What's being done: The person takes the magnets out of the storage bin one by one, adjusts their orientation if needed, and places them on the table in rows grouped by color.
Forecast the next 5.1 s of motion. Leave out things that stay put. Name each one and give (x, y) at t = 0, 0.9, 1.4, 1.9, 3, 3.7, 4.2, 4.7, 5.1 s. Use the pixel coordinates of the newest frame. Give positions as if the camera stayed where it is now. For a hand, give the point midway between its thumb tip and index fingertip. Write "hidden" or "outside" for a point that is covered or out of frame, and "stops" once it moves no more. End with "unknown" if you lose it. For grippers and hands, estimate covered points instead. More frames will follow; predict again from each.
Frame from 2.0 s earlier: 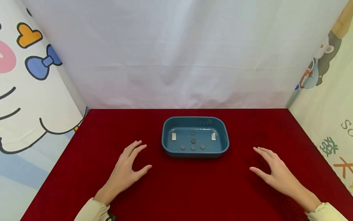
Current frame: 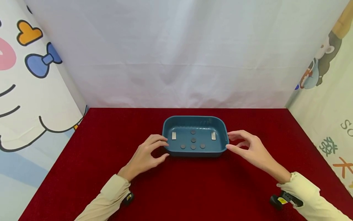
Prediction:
right hand: (223, 138) (213, 134) (207, 135) (198, 136) (186, 139) (182, 141) (180, 143) stops

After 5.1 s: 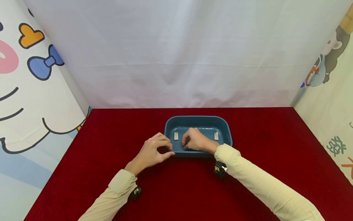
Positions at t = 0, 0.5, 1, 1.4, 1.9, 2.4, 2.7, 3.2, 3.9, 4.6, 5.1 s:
round dark gray magnet: (185, 147) (183, 147) (183, 144) (188, 141) (190, 142) (188, 145) (188, 146) (185, 150) (181, 156) (178, 163) (175, 167)
right hand: (181, 145) (181, 145) (181, 142) (185, 140) (187, 141) (186, 143) (186, 145) (182, 149) (179, 154) (176, 161) (173, 164)

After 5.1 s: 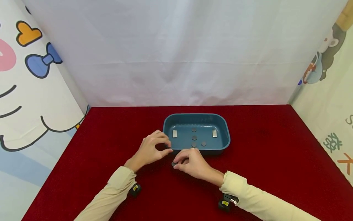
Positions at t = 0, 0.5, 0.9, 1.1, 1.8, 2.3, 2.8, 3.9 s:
right hand: (171, 162) (171, 163) (170, 165) (170, 165) (171, 166) (172, 165) (174, 160) (178, 149)

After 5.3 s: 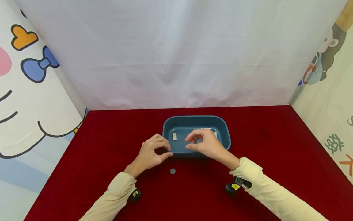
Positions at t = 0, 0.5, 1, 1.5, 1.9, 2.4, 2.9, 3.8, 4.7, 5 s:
right hand: (183, 142) (185, 143) (187, 142) (188, 144) stops

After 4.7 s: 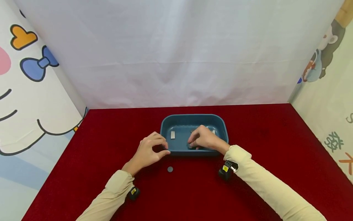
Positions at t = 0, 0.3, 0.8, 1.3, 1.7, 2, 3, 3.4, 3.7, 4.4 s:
round dark gray magnet: (190, 145) (190, 145) (190, 144) (190, 144) (190, 144) (190, 144) (189, 148) (189, 150) (187, 152) (186, 159)
right hand: (187, 143) (187, 142) (187, 141) (187, 140) (187, 140) (188, 140) (187, 144) (187, 145) (186, 147) (184, 154)

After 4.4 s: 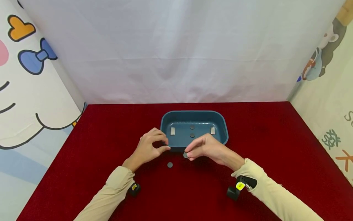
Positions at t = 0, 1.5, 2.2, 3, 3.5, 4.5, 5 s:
round dark gray magnet: (186, 155) (180, 165) stops
right hand: (184, 150) (178, 160) (178, 160) (178, 162) (178, 162) (180, 162) (181, 161)

